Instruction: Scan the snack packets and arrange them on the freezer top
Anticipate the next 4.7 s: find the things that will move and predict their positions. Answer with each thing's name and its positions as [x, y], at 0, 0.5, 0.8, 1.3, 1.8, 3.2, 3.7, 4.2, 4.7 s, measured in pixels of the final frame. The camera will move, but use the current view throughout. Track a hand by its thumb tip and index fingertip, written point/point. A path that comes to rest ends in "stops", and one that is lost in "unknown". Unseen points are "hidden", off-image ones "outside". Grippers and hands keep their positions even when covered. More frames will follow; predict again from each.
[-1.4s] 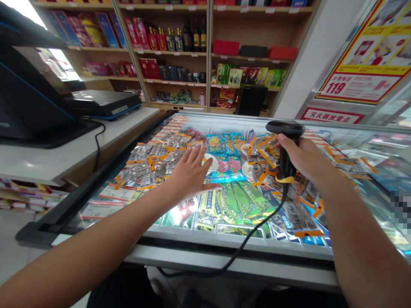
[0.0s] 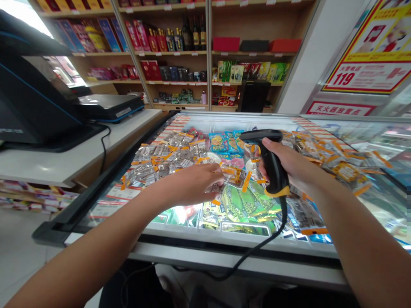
black and yellow barcode scanner: [271, 159] [267, 181] [266, 181] [269, 180] [259, 161] [260, 167] [259, 171] [283, 153] [277, 149]
orange-edged snack packet: [215, 187] [218, 170] [218, 169] [218, 169] [221, 192] hidden hidden hidden hidden
orange-edged snack packet: [236, 176] [236, 176] [236, 176] [236, 176] [236, 176] [228, 163] [227, 163] [217, 159] hidden
left hand: [217, 191]/[221, 184] [221, 181]/[222, 161] [222, 179]/[222, 160] [225, 178]/[221, 160] [222, 209]/[225, 184] [236, 204]/[236, 178] [237, 203]/[236, 175] [214, 181]/[218, 167] [240, 202]/[249, 177]
right hand: [260, 139]/[257, 157] [243, 161]/[250, 185] [243, 163]/[248, 186] [245, 160]/[251, 184] [247, 148]/[248, 159] [249, 148]/[248, 164] [244, 152]/[243, 170] [271, 139]/[274, 152] [272, 130]/[261, 141]

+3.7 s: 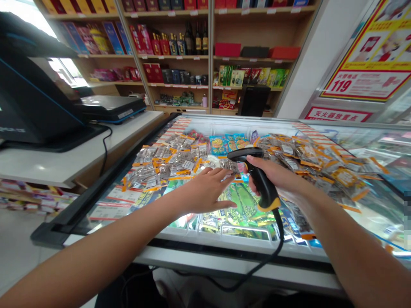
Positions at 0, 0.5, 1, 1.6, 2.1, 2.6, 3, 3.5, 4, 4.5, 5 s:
black and yellow barcode scanner: [259, 175] [283, 158] [278, 154] [263, 168] [261, 171] [260, 174] [258, 176] [267, 159] [275, 152] [277, 154] [272, 172]
orange-edged snack packet: [228, 167] [218, 163] hidden hidden hidden hidden hidden hidden hidden hidden hidden
orange-edged snack packet: hidden hidden [243, 164] [237, 160] [231, 157] [229, 155] [223, 157] [205, 150] hidden hidden hidden
orange-edged snack packet: hidden hidden hidden hidden hidden hidden hidden hidden [251, 155] [240, 160] [235, 164]
left hand: [238, 206]/[237, 179] [215, 184]/[219, 170] [241, 205]/[249, 181] [241, 184]/[244, 174] [242, 186]/[242, 172] [236, 180]/[234, 166] [234, 180]/[228, 166] [222, 174]/[215, 157] [219, 165]/[223, 153] [242, 177]/[241, 162] [233, 185]/[235, 166]
right hand: [245, 156]/[244, 174] [271, 144]/[274, 156] [273, 135]/[262, 146] [253, 152]/[252, 167] unknown

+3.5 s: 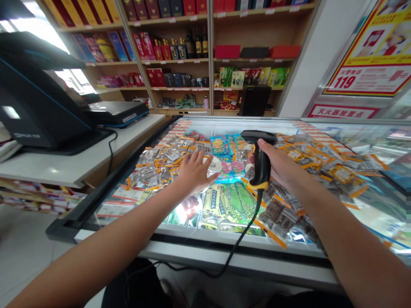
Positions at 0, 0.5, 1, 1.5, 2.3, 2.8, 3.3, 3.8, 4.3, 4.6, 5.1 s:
black and yellow barcode scanner: [261, 157] [269, 150] [271, 152] [266, 169] [273, 159] [283, 151] [267, 176] [264, 173] [271, 168] [278, 175] [272, 170]
orange-edged snack packet: hidden [246, 153] [235, 159] [230, 163] [200, 155] hidden hidden hidden hidden hidden hidden
orange-edged snack packet: hidden hidden hidden hidden [254, 175] [258, 176] [232, 167] [220, 162] [217, 160] [192, 155] hidden
orange-edged snack packet: hidden hidden hidden hidden hidden hidden hidden hidden [263, 197] [263, 197] [258, 188]
left hand: [220, 173]/[214, 156] [217, 164]/[221, 153] [239, 175]/[239, 161] [231, 184]/[233, 165] [219, 175]/[213, 159] [241, 190]/[254, 177] [233, 191]/[239, 176] [239, 201]/[233, 167] [237, 195]/[227, 167] [220, 178]/[201, 167] [239, 210]/[251, 202]
right hand: [255, 139]/[251, 155] [269, 133]/[262, 144] [269, 134]/[261, 143] [251, 153]/[256, 166] [262, 142]/[263, 157] [276, 131]/[269, 143] [249, 161]/[256, 178] [247, 154]/[249, 173] [257, 150]/[258, 168] [261, 158]/[266, 179] [256, 153]/[258, 174]

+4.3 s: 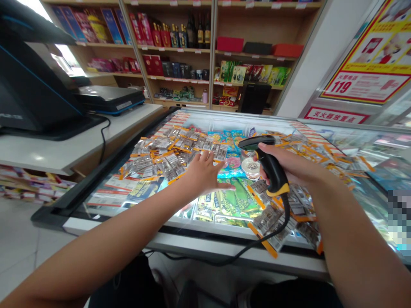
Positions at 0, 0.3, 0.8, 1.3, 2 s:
black and yellow barcode scanner: [269, 163] [275, 170] [269, 165] [268, 166] [272, 173]
orange-edged snack packet: [216, 153] [191, 148] hidden hidden hidden
orange-edged snack packet: [259, 192] [259, 192] [254, 183] [235, 179] [229, 161]
left hand: [234, 188]/[224, 161] [217, 172]/[199, 160] [234, 203]/[247, 196] [229, 198]/[241, 187] [230, 191]/[236, 166]
right hand: [256, 145]/[256, 163] [260, 153]/[263, 174] [256, 148]/[255, 169] [256, 151]/[254, 163] [253, 153]/[255, 173]

